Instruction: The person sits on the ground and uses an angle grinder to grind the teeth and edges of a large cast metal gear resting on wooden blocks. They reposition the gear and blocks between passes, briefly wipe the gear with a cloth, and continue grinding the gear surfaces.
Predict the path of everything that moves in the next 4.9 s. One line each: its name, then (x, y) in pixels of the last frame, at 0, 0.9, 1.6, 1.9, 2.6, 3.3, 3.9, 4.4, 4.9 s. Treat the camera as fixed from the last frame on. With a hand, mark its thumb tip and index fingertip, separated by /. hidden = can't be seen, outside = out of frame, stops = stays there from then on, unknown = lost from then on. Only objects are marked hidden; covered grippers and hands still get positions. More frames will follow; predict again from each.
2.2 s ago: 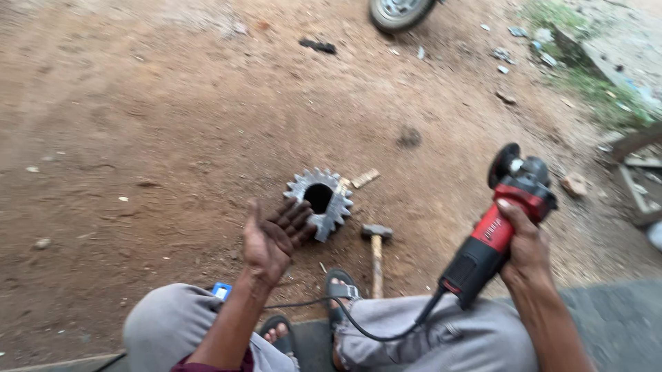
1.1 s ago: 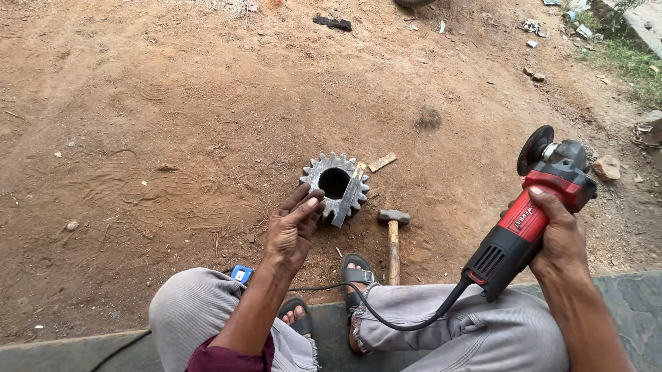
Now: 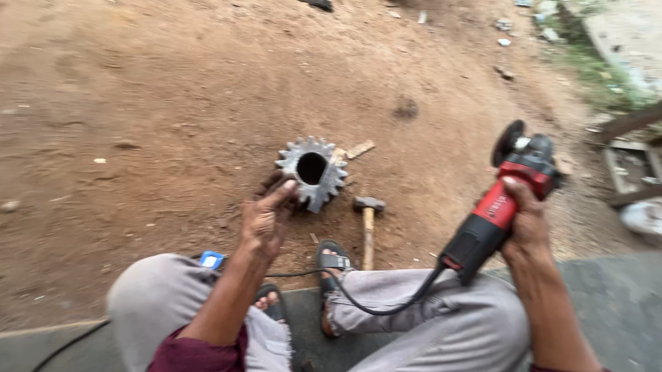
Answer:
black cloth: hidden hidden hidden hidden hidden outside (296, 240) (296, 224) (293, 237)
left hand: (290, 184)/(282, 172) (288, 188)/(281, 175) (289, 197)/(283, 181) (289, 197)/(283, 183) (288, 191)/(287, 177) outside (247, 222)/(266, 210) (312, 225)/(287, 217) (290, 234)/(284, 227)
right hand: (507, 182)/(502, 178) (506, 183)/(503, 180) (509, 187)/(505, 184) (508, 188)/(505, 185) (500, 183)/(496, 177) (484, 182)/(479, 184) (478, 194)/(474, 196) (425, 225)/(419, 228) (414, 234)/(408, 238)

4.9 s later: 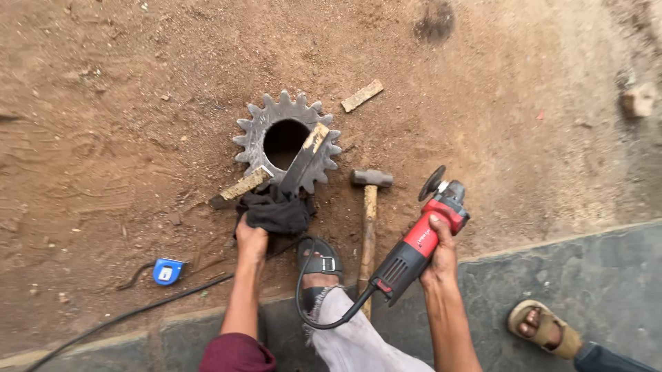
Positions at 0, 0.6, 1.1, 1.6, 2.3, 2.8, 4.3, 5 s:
flat dark metal bar with yellowish tip: (303, 160) (303, 160) (303, 160) (307, 182) stops
left hand: (271, 213)/(264, 201) (411, 295)/(398, 242) (287, 214)/(256, 213) (277, 210)/(272, 206) (293, 224)/(264, 208) (298, 221)/(280, 210) stops
right hand: (434, 218)/(424, 217) (470, 213)/(440, 199) (461, 214)/(444, 208) (456, 222)/(439, 214) (450, 224)/(435, 218) (432, 209)/(460, 192) (343, 180)/(364, 159) (357, 188)/(379, 165)

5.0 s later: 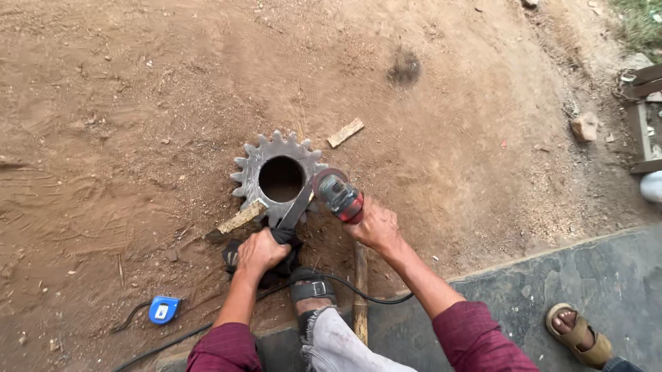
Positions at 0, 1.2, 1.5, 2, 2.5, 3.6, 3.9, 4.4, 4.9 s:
right hand: (344, 213)/(364, 191) (336, 216)/(357, 188) (345, 210)/(365, 196) (347, 221)/(372, 199) (355, 223)/(375, 201) (360, 227)/(382, 203) (358, 228)/(379, 203) (344, 217)/(371, 196) (341, 219)/(365, 198)

